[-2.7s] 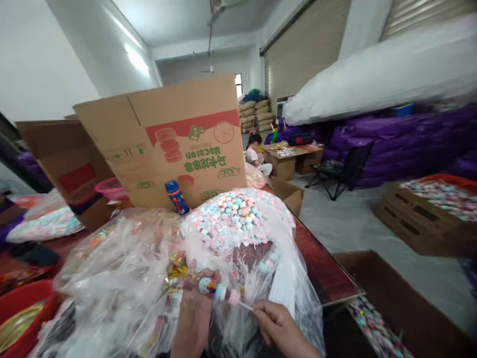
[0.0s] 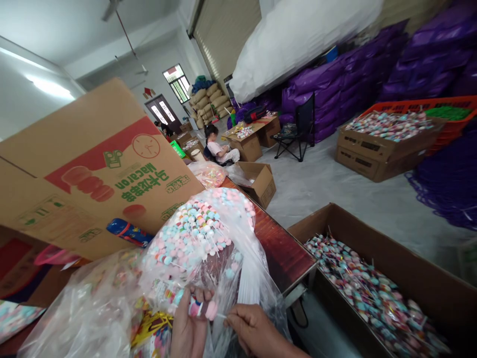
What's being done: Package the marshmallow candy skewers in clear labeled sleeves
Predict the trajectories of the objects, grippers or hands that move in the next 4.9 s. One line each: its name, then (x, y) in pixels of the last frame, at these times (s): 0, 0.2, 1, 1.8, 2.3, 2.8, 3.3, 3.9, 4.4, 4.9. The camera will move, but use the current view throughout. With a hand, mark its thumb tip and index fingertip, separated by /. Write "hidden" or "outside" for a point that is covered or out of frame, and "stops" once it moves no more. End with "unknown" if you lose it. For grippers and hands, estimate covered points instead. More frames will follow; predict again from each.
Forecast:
marshmallow candy skewer: (196, 307) (194, 307) (193, 305) (195, 299) (195, 296) (196, 296) (199, 294) (198, 296) (197, 298) (202, 292)
clear labeled sleeve: (179, 300) (178, 302) (178, 300) (182, 297) (184, 294) (185, 294) (189, 292) (187, 294) (187, 296) (193, 289)
left hand: (191, 286)/(193, 298) (186, 285)/(189, 295) (190, 292)/(196, 285) (198, 287)/(200, 292) (201, 285)/(204, 287) (194, 284)/(200, 283) (203, 285)/(208, 284) (194, 285)/(200, 277) (195, 288)/(202, 287) (204, 283)/(209, 285)
right hand: (220, 314)/(226, 332) (219, 320)/(228, 338) (218, 316)/(234, 340) (220, 304)/(217, 320) (221, 304)/(226, 320) (221, 305)/(231, 319) (221, 303)/(230, 322) (222, 303)/(228, 323) (221, 306)/(228, 325) (222, 304)/(220, 309)

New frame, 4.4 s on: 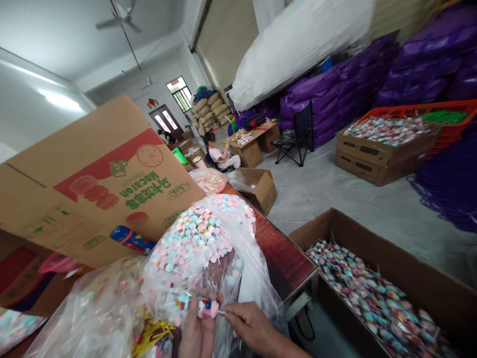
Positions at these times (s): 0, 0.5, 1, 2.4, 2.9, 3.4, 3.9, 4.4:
marshmallow candy skewer: (198, 305) (203, 299) (206, 299) (198, 305) (199, 304) (196, 299) (188, 306) (193, 309)
clear labeled sleeve: (188, 303) (194, 296) (197, 296) (190, 303) (189, 300) (187, 296) (181, 305) (187, 308)
left hand: (196, 295)/(203, 294) (204, 290)/(210, 292) (214, 291)/(218, 293) (190, 300)/(197, 286) unknown
right hand: (222, 314)/(229, 334) (223, 312)/(221, 317) (225, 310)/(224, 324) (226, 313)/(223, 326) (225, 314)/(225, 331) (225, 314)/(223, 331) (225, 316)/(224, 332) (223, 301)/(226, 322)

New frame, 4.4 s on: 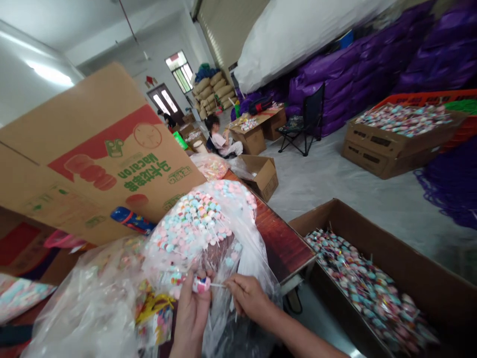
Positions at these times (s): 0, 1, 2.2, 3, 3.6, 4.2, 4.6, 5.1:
marshmallow candy skewer: (192, 282) (176, 283) (175, 279) (166, 282) (188, 295) (195, 296) (130, 312) (115, 324)
clear labeled sleeve: (187, 281) (174, 281) (175, 279) (166, 282) (188, 293) (195, 293) (129, 311) (115, 322)
left hand: (194, 263)/(196, 265) (161, 289)/(177, 276) (196, 291)/(197, 306) (179, 290)/(181, 302) (188, 322)/(194, 340) (194, 320)/(205, 331) (138, 325)/(150, 332) (123, 330)/(134, 344)
right hand: (222, 276)/(223, 294) (204, 297)/(206, 304) (197, 293)/(202, 299) (189, 308)/(198, 320) (191, 307)/(194, 286) (182, 317)/(192, 298) (160, 308)/(161, 303) (173, 291)/(176, 291)

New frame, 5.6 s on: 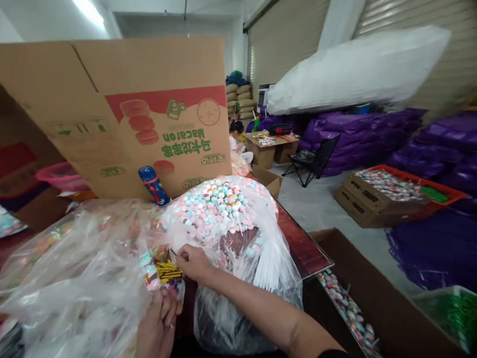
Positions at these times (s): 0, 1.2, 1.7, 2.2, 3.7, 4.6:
marshmallow candy skewer: (151, 275) (224, 246) (251, 249) (254, 248) (235, 244) (243, 246)
clear labeled sleeve: (151, 273) (224, 244) (251, 248) (254, 247) (235, 243) (243, 244)
gold twist tie: (174, 254) (220, 263) (250, 268) (255, 269) (236, 259) (243, 262)
left hand: (162, 283)/(162, 301) (229, 264)/(220, 280) (251, 264)/(241, 286) (254, 267)/(246, 288) (239, 260)/(231, 264) (250, 264)/(242, 270)
right hand: (179, 259)/(176, 260) (229, 267)/(227, 270) (256, 268)/(244, 259) (265, 264)/(257, 271) (243, 261)/(241, 265) (249, 263)/(249, 272)

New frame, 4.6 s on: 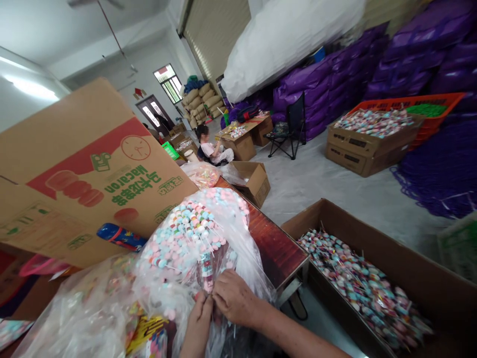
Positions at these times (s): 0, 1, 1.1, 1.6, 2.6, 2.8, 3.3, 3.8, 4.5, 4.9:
marshmallow candy skewer: (207, 274) (209, 277) (207, 278) (210, 276) (203, 279) (202, 282) (202, 276) (192, 301) (190, 302) (191, 310)
clear labeled sleeve: (207, 272) (209, 275) (207, 276) (210, 274) (202, 277) (201, 280) (201, 274) (193, 300) (190, 302) (190, 311)
left hand: (217, 294)/(212, 303) (214, 296)/(208, 318) (213, 296)/(207, 320) (214, 295)/(209, 307) (203, 292)/(206, 313) (203, 293)/(204, 312) (203, 305)/(205, 311) (163, 342)/(168, 319) (197, 312)/(197, 299) (183, 300)/(184, 282)
right hand: (214, 294)/(216, 303) (215, 297)/(218, 306) (216, 296)/(218, 305) (216, 297)/(219, 308) (209, 301)/(202, 300) (206, 298)/(204, 297) (204, 297)/(207, 302) (186, 300)/(196, 299) (194, 287)/(194, 294) (205, 313)/(207, 318)

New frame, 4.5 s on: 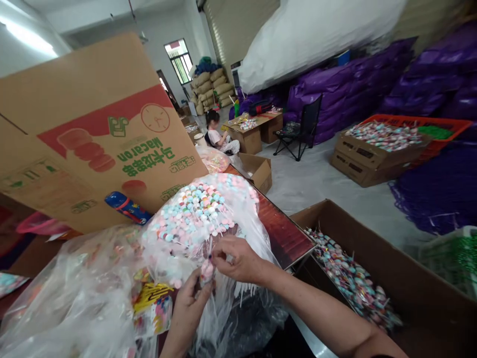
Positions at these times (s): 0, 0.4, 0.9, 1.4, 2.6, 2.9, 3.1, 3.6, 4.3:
marshmallow candy skewer: (207, 271) (208, 278) (221, 265) (207, 275) (346, 260) hidden hidden hidden hidden
clear labeled sleeve: (207, 271) (207, 278) (221, 265) (206, 273) (346, 260) hidden hidden hidden hidden
left hand: (212, 281)/(210, 270) (204, 267)/(201, 253) (227, 264)/(216, 248) (197, 255)/(194, 240) (210, 264)/(208, 255) (197, 275)/(194, 266) (180, 283)/(177, 275) (145, 312)/(149, 306) (152, 308)/(158, 307)
right hand: (214, 257)/(214, 264) (220, 283)/(222, 287) (233, 257)/(228, 262) (220, 294)/(221, 298) (344, 258)/(345, 256) unknown

